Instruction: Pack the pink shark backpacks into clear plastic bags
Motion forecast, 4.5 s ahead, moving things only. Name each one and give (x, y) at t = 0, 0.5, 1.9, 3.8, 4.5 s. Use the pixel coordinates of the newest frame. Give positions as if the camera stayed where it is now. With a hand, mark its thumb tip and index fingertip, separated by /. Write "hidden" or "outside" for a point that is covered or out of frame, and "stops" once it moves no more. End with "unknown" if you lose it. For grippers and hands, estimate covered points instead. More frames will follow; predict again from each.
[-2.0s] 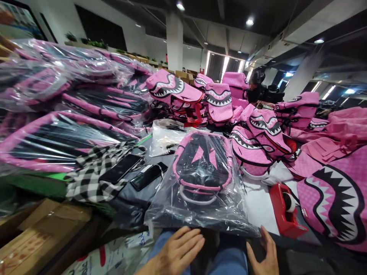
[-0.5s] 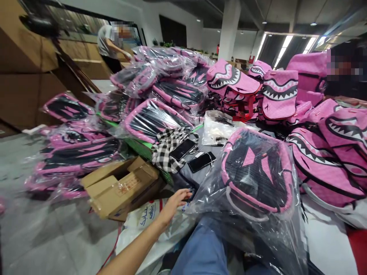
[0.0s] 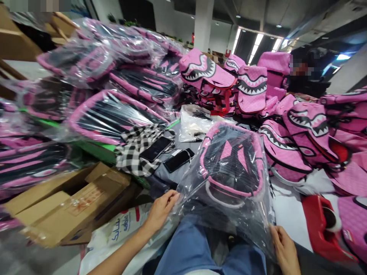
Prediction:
left hand: (179, 193)/(178, 199) (166, 195)/(173, 190) (214, 193)/(212, 191) (221, 180)/(214, 180) (219, 179)/(213, 181)
right hand: (272, 225)/(273, 235) (290, 256)/(297, 246) (296, 219)/(285, 216) (354, 266)/outside (243, 182)/(248, 179)

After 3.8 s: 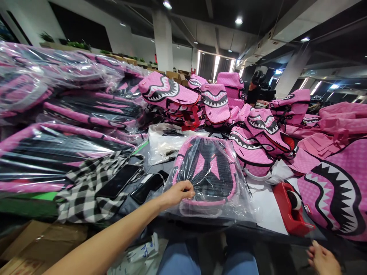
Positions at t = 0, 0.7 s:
right hand: (310, 231)/(315, 246) (218, 189)/(221, 186)

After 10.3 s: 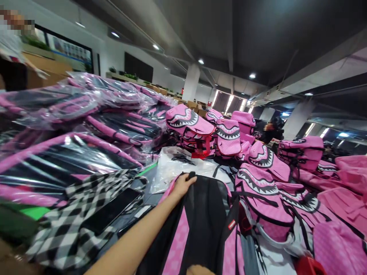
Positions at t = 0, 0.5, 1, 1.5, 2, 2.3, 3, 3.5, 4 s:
pink shark backpack with black back panel: (201, 225) (199, 218) (204, 222) (193, 244) (199, 221) (200, 237) (201, 242) (204, 255) (205, 248)
left hand: (199, 175)/(194, 179) (226, 202)/(231, 196) (241, 205)/(246, 192) outside (204, 187)/(199, 175) (196, 207)/(201, 192) (220, 215)/(212, 198) (212, 203)/(212, 198) outside
right hand: outside/(189, 265) (233, 187)/(236, 192) (246, 196)/(250, 199) (221, 186)/(223, 182) (217, 194)/(220, 183) (219, 208)/(223, 199) (215, 196)/(220, 195) (211, 222)/(210, 211) (218, 219)/(213, 211)

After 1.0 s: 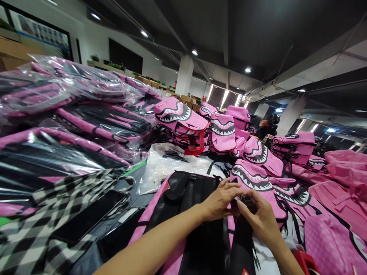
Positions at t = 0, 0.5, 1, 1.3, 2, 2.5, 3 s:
pink shark backpack with black back panel: (195, 225) (183, 249) (191, 221) (192, 239) (193, 242) (196, 256) (197, 249)
left hand: (235, 205)/(241, 191) outside (196, 185)/(191, 173) (188, 207)/(193, 191) (213, 214)/(205, 196) (204, 202)/(205, 196) outside
right hand: (240, 197)/(244, 199) (214, 185)/(216, 180) (210, 192)/(213, 180) (212, 207)/(216, 197) (208, 194)/(213, 193) (203, 222)/(202, 210) (210, 219)/(206, 210)

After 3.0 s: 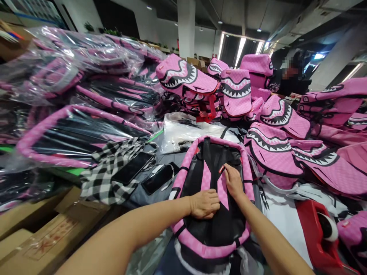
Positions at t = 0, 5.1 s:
pink shark backpack with black back panel: (213, 195) (205, 220)
left hand: (216, 213)/(217, 213) (206, 134)/(197, 127)
right hand: (223, 175)/(220, 169) (202, 109)/(208, 114)

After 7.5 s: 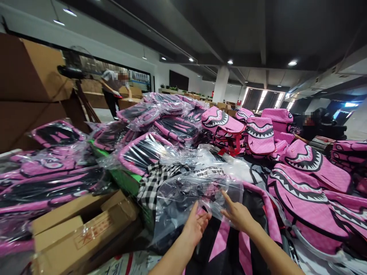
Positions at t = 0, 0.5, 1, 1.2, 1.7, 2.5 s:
clear plastic bag: (195, 197) (208, 214) (210, 231) (209, 229) (207, 224) (205, 225)
right hand: (225, 212)/(221, 192) (265, 250)/(247, 243) outside/(238, 271) outside/(214, 274) (197, 266)/(196, 274) (206, 244)/(214, 250)

